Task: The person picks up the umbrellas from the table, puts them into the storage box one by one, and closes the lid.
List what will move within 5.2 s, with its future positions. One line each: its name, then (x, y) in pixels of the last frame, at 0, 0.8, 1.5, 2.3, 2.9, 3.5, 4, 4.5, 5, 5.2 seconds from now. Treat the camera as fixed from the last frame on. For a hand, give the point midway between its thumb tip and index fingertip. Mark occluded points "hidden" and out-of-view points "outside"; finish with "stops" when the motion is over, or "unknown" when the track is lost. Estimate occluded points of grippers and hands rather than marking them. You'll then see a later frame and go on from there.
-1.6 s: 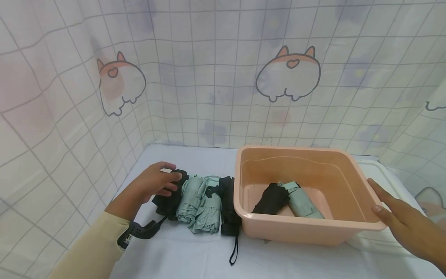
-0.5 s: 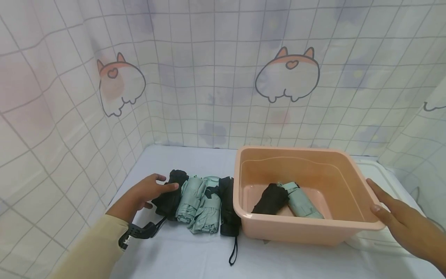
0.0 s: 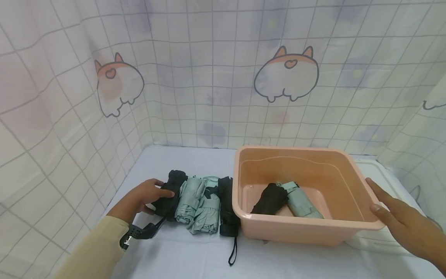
black folded umbrella: (170, 195) (170, 195) (170, 196) (166, 191) (168, 183) (176, 179) (183, 176) (188, 174) (194, 172) (196, 171)
left hand: (170, 188) (171, 192) (171, 193) (166, 186) (165, 177) (172, 172) (179, 169) (183, 166) (188, 163) (191, 164)

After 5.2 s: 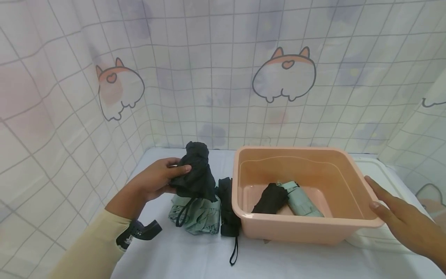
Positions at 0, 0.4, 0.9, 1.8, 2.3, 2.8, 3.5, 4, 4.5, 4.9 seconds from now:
black folded umbrella: (196, 172) (202, 171) (209, 170) (222, 170) (230, 170) (238, 172) (246, 178) (253, 196) stops
left hand: (191, 165) (195, 163) (202, 162) (214, 161) (221, 160) (228, 161) (236, 166) (231, 166) (214, 172) (205, 176)

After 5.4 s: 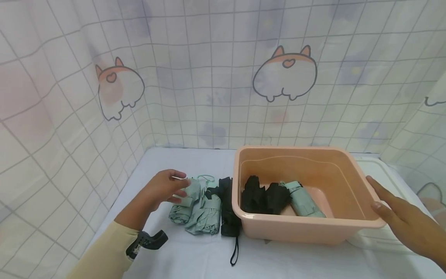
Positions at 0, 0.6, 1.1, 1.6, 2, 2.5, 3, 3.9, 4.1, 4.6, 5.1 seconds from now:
mint green folded umbrella: (185, 202) (185, 202) (185, 202) (185, 202) (186, 201) (190, 201) (191, 202) (197, 189) (198, 188) (200, 182) (207, 181)
left hand: (189, 178) (177, 187) (177, 193) (180, 195) (182, 196) (186, 195) (186, 193) (187, 180) (189, 181) (192, 175) (196, 170)

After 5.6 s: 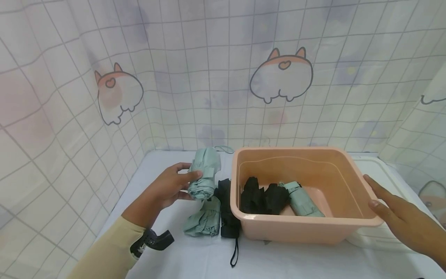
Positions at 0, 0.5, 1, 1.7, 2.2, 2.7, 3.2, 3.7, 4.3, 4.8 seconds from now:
mint green folded umbrella: (204, 174) (209, 172) (215, 171) (232, 170) (244, 169) (250, 169) (255, 172) (265, 173) (274, 177) (310, 202)
left hand: (200, 168) (203, 166) (209, 165) (224, 163) (235, 163) (241, 164) (245, 165) (257, 168) (264, 169) (264, 175)

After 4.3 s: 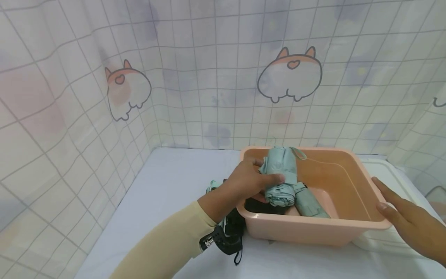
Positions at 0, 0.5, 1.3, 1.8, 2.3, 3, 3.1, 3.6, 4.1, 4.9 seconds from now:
mint green folded umbrella: (281, 177) (316, 204) stops
mint green folded umbrella with black patch: (214, 190) (214, 190) (214, 190) (214, 190) (214, 190) (214, 190) (214, 190) (212, 206) stops
left hand: (270, 169) (271, 174) (226, 167) (207, 172) (197, 182) (204, 196) (205, 197) (208, 201) stops

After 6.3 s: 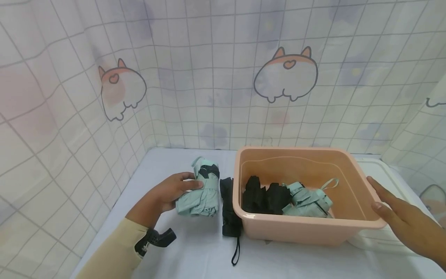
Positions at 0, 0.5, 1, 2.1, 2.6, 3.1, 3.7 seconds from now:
mint green folded umbrella with black patch: (203, 188) (207, 182) (211, 178) (230, 177) (266, 194) stops
left hand: (201, 179) (205, 173) (209, 168) (226, 165) (230, 165) (224, 171) (216, 180)

